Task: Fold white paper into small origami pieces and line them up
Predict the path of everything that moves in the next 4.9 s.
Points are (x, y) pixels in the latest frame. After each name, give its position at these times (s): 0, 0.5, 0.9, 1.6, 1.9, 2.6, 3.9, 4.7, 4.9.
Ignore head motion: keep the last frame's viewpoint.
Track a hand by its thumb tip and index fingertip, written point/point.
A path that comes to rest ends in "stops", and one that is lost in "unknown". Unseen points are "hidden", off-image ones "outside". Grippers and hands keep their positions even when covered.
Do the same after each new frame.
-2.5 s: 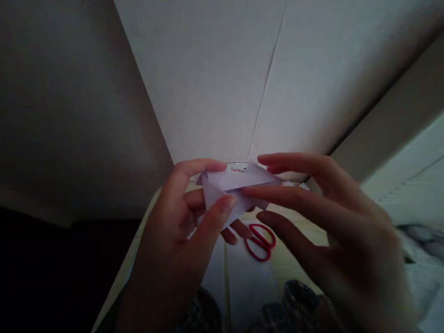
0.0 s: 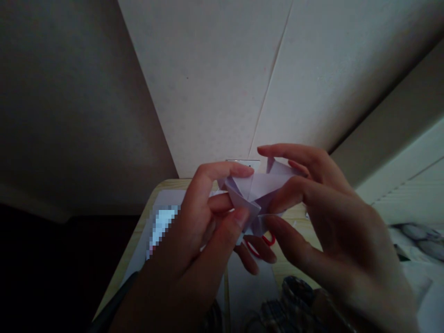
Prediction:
white folded origami piece: (257, 196) (256, 196) (259, 195) (260, 200) (259, 200) (260, 193) (277, 209) (268, 206) (266, 205)
left hand: (254, 199)/(255, 177) (253, 205)/(250, 178) (259, 205)/(256, 180) (255, 203)/(257, 180) (252, 203)/(256, 181) (248, 197)/(244, 177) (242, 214)/(243, 179) (252, 210)/(264, 215) (253, 210)/(261, 212)
right hand: (261, 222)/(270, 231) (257, 221)/(268, 227) (263, 218)/(268, 228) (262, 223)/(266, 232) (260, 222)/(266, 231) (285, 196)/(287, 190) (278, 198)/(276, 160) (271, 188)/(262, 158) (270, 185)/(268, 156)

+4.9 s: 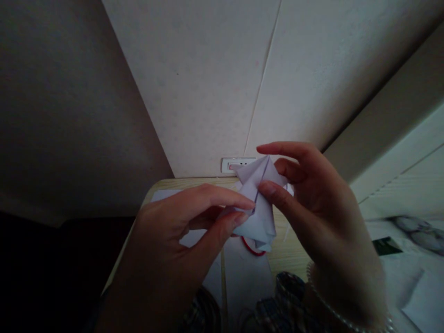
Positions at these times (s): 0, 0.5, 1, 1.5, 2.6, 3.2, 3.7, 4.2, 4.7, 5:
white folded origami piece: (257, 202) (237, 180) (232, 177) (227, 165) (253, 173) (248, 169) (238, 159) (240, 157) (242, 156) (243, 153)
left hand: (243, 207)/(251, 209) (237, 198)/(245, 199) (233, 200)/(237, 178) (229, 197)/(242, 194) (227, 195)/(239, 195) (236, 208)/(239, 186) (230, 201)/(223, 161) (230, 197)/(224, 156) (225, 194)/(219, 144) unknown
right hand: (261, 181)/(258, 150) (255, 209)/(278, 163) (252, 204)/(269, 189) (251, 202)/(250, 209) (259, 176)/(272, 182) (258, 175)/(261, 187) (245, 199)/(241, 161) (249, 196)/(243, 157) (254, 190)/(250, 156) (253, 189)/(250, 157)

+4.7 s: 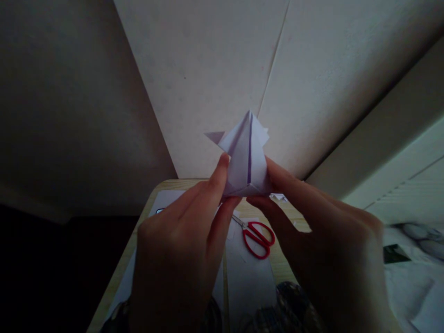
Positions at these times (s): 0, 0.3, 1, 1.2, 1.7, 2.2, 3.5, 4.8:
white folded origami piece: (248, 159) (249, 156) (240, 172) (238, 170) (248, 195) (243, 202) (241, 219) (249, 221)
right hand: (259, 192)/(256, 160) (258, 191)/(256, 161) (243, 201)/(247, 194) (236, 207)/(245, 206) (262, 192)/(252, 184) (255, 202)/(252, 209) (246, 216)/(249, 231) (248, 210)/(269, 233)

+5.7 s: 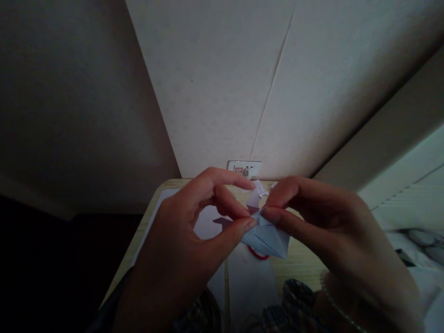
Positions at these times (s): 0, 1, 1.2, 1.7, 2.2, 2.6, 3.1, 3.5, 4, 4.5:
white folded origami piece: (262, 233) (258, 212) (254, 207) (243, 207) (249, 218) (251, 226) (250, 224) (248, 228) (253, 220) (237, 210)
left hand: (254, 216)/(252, 189) (260, 214)/(243, 166) (249, 203)/(235, 163) (240, 196)/(235, 180) (251, 208)/(252, 205) (252, 213)/(254, 214) (251, 209)/(253, 213) (252, 209)/(256, 215) (261, 213)/(248, 210) (242, 198)/(225, 184)
right hand: (258, 207)/(272, 227) (266, 195)/(280, 209) (271, 195)/(284, 205) (261, 205)/(270, 204) (260, 201)/(270, 217) (264, 206)/(275, 227) (258, 207)/(273, 225) (261, 208)/(274, 228) (259, 202)/(271, 220) (265, 207)/(265, 196)

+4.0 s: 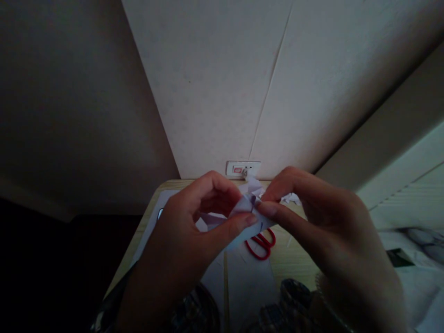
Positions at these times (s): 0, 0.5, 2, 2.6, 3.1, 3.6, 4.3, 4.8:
white folded origami piece: (248, 218) (233, 209) (258, 221) (257, 231) (260, 237) (260, 236) (255, 229) (252, 181)
left hand: (257, 212)/(244, 209) (237, 197)/(220, 182) (250, 213)/(251, 215) (247, 210)/(251, 216) (246, 220)/(258, 228) (252, 217)/(253, 226) (249, 218)/(244, 221) (236, 191)/(218, 193)
right hand: (255, 201)/(267, 219) (260, 206)/(261, 194) (256, 203)/(260, 215) (256, 216)/(268, 229) (255, 227)/(272, 239) (256, 219)/(276, 239) (245, 212)/(252, 222) (262, 204)/(263, 208)

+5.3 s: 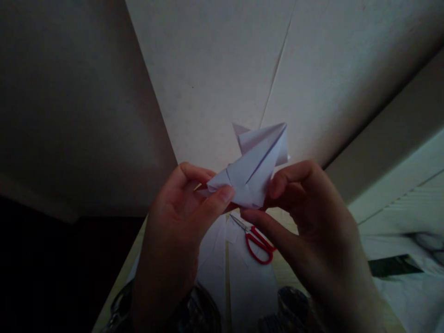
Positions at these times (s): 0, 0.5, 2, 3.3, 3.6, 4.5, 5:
white folded origami piece: (251, 171) (245, 192) outside hidden hidden hidden outside
left hand: (232, 184)/(213, 187) (240, 209)/(240, 209) outside unknown
right hand: (243, 209)/(273, 199) (251, 215)/(255, 213) outside unknown

